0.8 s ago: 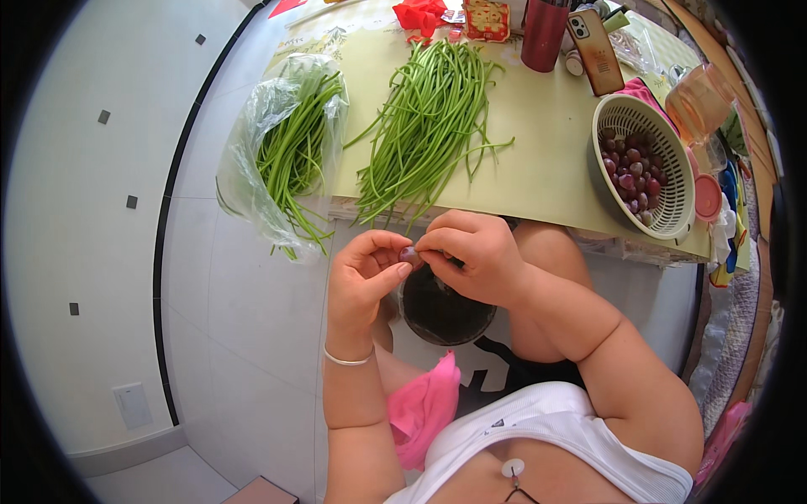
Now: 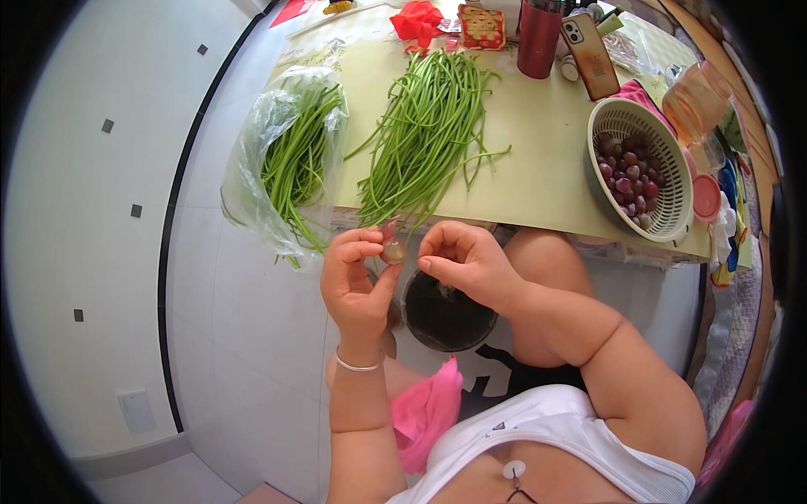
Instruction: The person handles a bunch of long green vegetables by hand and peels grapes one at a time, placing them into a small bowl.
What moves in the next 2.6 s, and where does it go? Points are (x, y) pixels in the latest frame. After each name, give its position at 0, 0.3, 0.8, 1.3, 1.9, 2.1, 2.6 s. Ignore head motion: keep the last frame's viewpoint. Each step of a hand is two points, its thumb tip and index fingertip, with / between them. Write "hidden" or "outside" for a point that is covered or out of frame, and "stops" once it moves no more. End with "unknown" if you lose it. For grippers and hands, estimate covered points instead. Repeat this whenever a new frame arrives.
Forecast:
partly peeled red grape: (393, 252) (412, 253) (399, 257) (412, 251) (396, 245) (393, 241) (414, 242)
left hand: (401, 262)/(378, 249) (410, 262)/(401, 256) (397, 275)/(380, 247) (416, 261)/(401, 258) (390, 259)/(380, 243) (403, 255)/(378, 247) (420, 260)/(408, 251)
right hand: (423, 261)/(424, 258) (427, 254)/(427, 254) (432, 255)/(432, 254) (428, 253)/(427, 253) (431, 254)/(430, 253) (427, 253)/(426, 252) (431, 245)/(429, 247)

